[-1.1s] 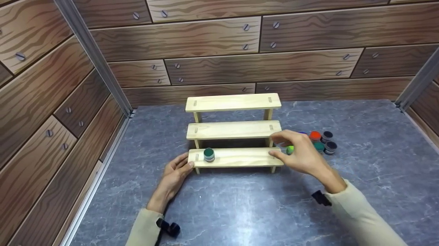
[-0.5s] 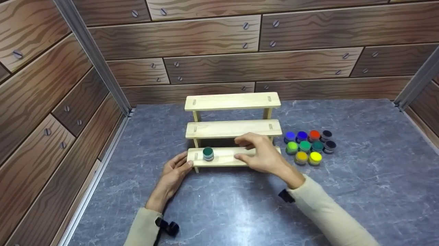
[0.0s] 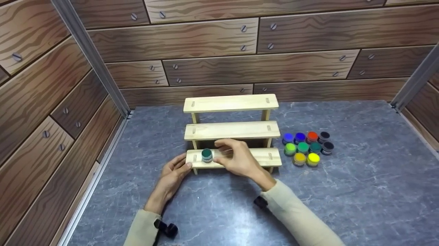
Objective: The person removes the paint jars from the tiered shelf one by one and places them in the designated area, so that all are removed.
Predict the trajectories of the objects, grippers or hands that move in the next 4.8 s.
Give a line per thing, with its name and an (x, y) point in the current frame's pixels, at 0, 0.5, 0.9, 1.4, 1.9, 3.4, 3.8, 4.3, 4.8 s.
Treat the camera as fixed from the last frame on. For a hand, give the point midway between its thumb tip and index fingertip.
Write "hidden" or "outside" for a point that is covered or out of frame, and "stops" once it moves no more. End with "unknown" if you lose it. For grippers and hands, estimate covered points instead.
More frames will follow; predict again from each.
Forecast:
small dark green paint jar: (207, 156) (207, 156) (207, 156) (217, 155) (232, 150) (296, 146) (309, 146) (323, 149) (328, 152)
right hand: (220, 155) (212, 156) (211, 157) (221, 156) (236, 152) (298, 146) (310, 148) (325, 149) (330, 152)

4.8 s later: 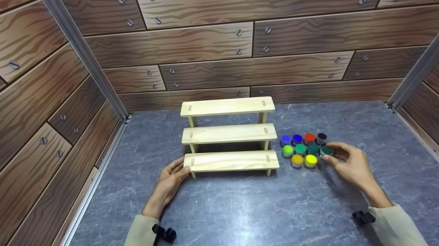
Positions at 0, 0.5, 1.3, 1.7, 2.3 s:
right hand: (327, 153) (326, 158) (326, 161) stops

